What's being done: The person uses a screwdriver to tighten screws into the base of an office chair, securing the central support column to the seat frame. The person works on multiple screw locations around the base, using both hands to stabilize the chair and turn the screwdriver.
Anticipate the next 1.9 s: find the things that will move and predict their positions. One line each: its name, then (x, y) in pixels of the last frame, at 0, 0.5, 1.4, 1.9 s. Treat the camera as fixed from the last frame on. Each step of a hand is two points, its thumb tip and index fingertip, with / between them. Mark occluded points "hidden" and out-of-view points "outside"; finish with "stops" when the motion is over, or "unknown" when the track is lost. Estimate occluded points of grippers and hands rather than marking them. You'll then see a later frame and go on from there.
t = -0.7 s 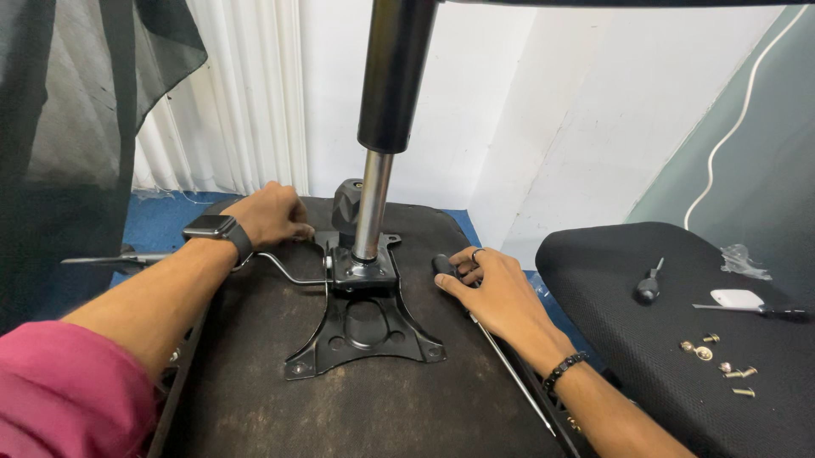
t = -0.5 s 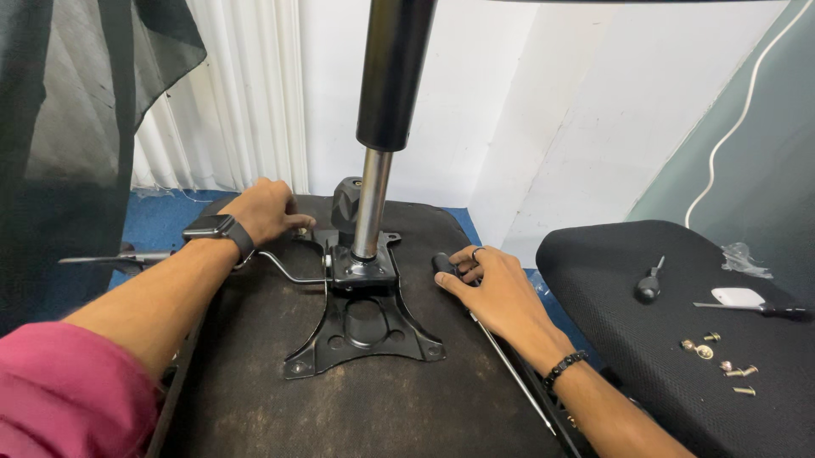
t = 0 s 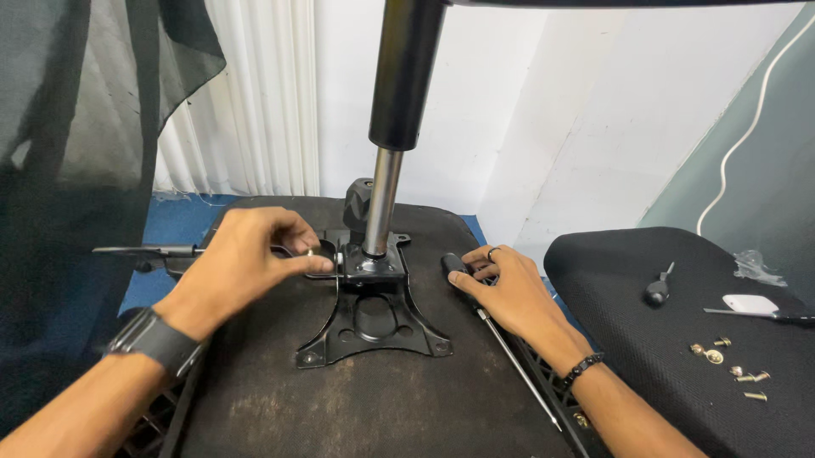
brass screw with washer: (309, 253) (307, 373) (319, 433) (319, 433)
left hand: (323, 266)/(309, 244) (343, 385)/(302, 364) outside/(50, 373) (277, 421)/(172, 271)
right hand: (453, 278)/(470, 266) (459, 295)/(470, 273) outside/(538, 306) (480, 393)/(513, 299)

